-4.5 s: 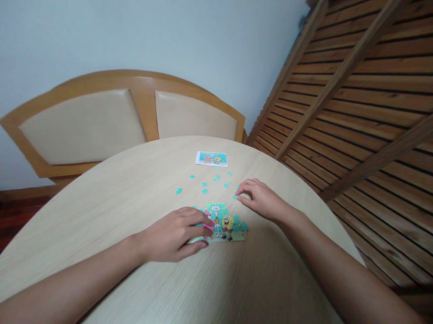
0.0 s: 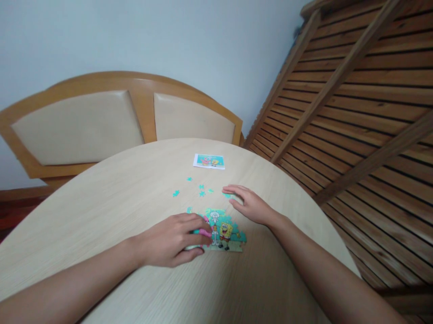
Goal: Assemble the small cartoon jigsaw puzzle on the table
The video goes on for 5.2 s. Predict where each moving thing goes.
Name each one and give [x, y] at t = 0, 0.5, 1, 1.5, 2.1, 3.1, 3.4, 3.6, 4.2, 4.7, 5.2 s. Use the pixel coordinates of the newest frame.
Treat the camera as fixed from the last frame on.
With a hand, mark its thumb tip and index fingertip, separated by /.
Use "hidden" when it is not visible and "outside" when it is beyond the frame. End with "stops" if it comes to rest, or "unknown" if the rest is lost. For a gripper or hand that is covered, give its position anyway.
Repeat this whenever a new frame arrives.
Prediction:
partly assembled SpongeBob puzzle: [216, 230] [222, 234] [227, 238] stops
small turquoise puzzle piece: [211, 190] [211, 190] [211, 190] [211, 190] [211, 190] [211, 190] [211, 190] [211, 190] [211, 190] [208, 194] [200, 210]
left hand: [203, 252]/[213, 246] [208, 267]/[218, 250] [212, 279]/[224, 256] [212, 286]/[226, 258] [213, 285]/[226, 259] [212, 273]/[225, 250] [191, 214]/[196, 207] [190, 212]/[194, 207] [193, 213]/[197, 211] [195, 213]/[199, 210] [194, 212]/[196, 208]
right hand: [230, 201]/[222, 191] [226, 199]/[225, 192] [223, 201]/[221, 192] [216, 212]/[214, 201] [217, 211]/[212, 203] [237, 196]/[235, 192] [235, 198]/[235, 193] [235, 201]/[233, 192] [232, 197]/[227, 193] [214, 213]/[207, 200] [208, 221]/[196, 213]

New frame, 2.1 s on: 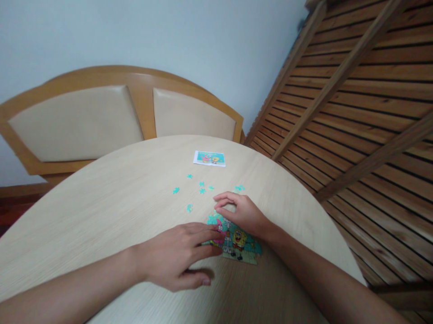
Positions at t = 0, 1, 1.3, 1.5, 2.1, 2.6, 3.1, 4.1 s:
small turquoise puzzle piece: [211, 188] [211, 188] [211, 188] [211, 188] [211, 188] [209, 192] [200, 208] [204, 206]
left hand: [214, 283]/[227, 257] [212, 270]/[226, 248] [191, 211]/[196, 204] [190, 209]/[195, 204] [193, 210]/[197, 208] [195, 211]/[199, 208] stops
right hand: [218, 208]/[213, 200] [237, 193]/[236, 190] [236, 195]/[235, 190] [235, 198]/[234, 190] [232, 194]/[228, 190] [214, 211]/[207, 197] [208, 218]/[196, 210] [204, 209]/[203, 203]

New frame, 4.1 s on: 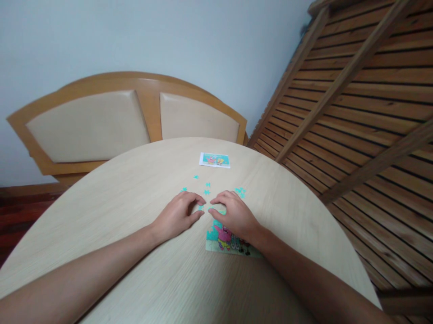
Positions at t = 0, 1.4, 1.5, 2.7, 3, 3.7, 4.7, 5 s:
right hand: [210, 209]/[209, 203] [213, 211]/[213, 206] [212, 211]/[212, 205] [217, 204]/[212, 202] [216, 205]/[211, 203] [216, 204]/[216, 203] [215, 209]/[213, 210] [215, 209]/[217, 213]

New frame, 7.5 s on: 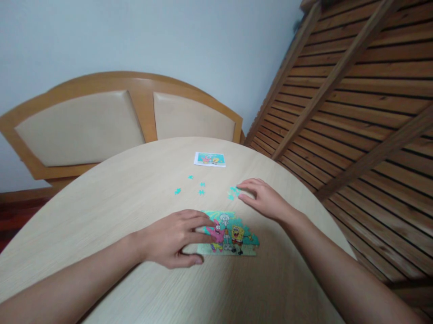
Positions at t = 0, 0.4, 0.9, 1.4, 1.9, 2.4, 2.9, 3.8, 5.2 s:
partly assembled SpongeBob puzzle: [227, 233] [222, 222] [215, 216] [207, 209] [208, 211] [208, 211] [208, 211] [208, 211] [218, 227]
small turquoise puzzle piece: [238, 192] [238, 192] [240, 198] [241, 213] [240, 217] [240, 217] [233, 220] [232, 220] hidden
left hand: [203, 263]/[223, 244] [202, 244]/[217, 232] [202, 233]/[210, 228] [201, 220]/[206, 216] [204, 228]/[207, 221] [204, 229]/[208, 221] [203, 228]/[207, 221] [204, 229]/[207, 221] [211, 254]/[217, 242]
right hand: [239, 196]/[234, 189] [240, 193]/[233, 189] [239, 198]/[239, 196] [246, 215]/[239, 216] [245, 220]/[241, 220] [245, 220]/[239, 216] [236, 224]/[233, 218] [235, 222]/[232, 222] [244, 201]/[244, 199]

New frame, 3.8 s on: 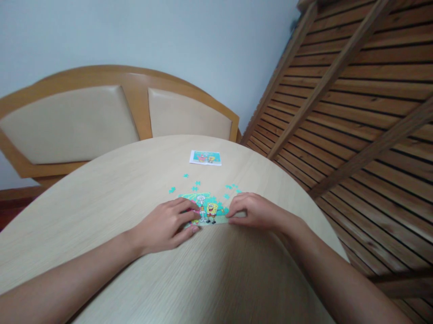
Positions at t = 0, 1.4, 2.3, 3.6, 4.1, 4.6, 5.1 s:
partly assembled SpongeBob puzzle: [203, 210] [212, 226] stops
small turquoise puzzle piece: [239, 191] [237, 198] [225, 206] hidden hidden hidden hidden
small turquoise puzzle piece: [235, 186] [235, 186] [235, 186] [238, 194] [232, 196] [229, 205] [228, 209]
left hand: [198, 228]/[202, 220] [204, 254]/[211, 241] stops
right hand: [229, 221]/[226, 221] [239, 199]/[239, 197] [225, 207]/[223, 206] [240, 196]/[238, 193] [231, 196]/[232, 195] [229, 202]/[223, 196] [227, 204]/[220, 194]

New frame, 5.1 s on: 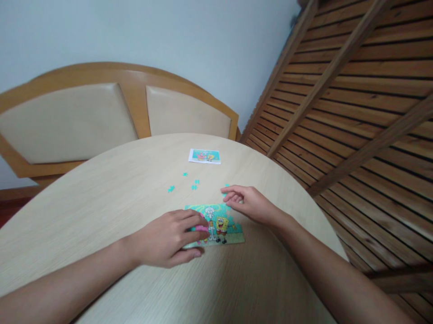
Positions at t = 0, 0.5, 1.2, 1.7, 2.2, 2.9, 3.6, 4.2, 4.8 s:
small turquoise puzzle piece: [171, 188] [171, 188] [171, 188] [171, 188] [171, 189] [176, 191] stops
small turquoise puzzle piece: [225, 195] [225, 195] [225, 195] [225, 195] [225, 195] [225, 195] [225, 195] [234, 198] [234, 204]
left hand: [203, 254]/[210, 239] [203, 254]/[210, 238] [203, 253]/[211, 239] [202, 248]/[212, 239] [174, 191]/[174, 186] [176, 195]/[183, 192] [184, 200]/[188, 196] [194, 227]/[204, 223] [194, 230]/[203, 226]
right hand: [226, 202]/[220, 192] [229, 211]/[221, 197] [226, 210]/[224, 207] [226, 211]/[226, 209] [226, 211]/[224, 207] [232, 192]/[225, 184] [227, 194]/[225, 192] [239, 194]/[234, 197] [236, 206]/[233, 204]

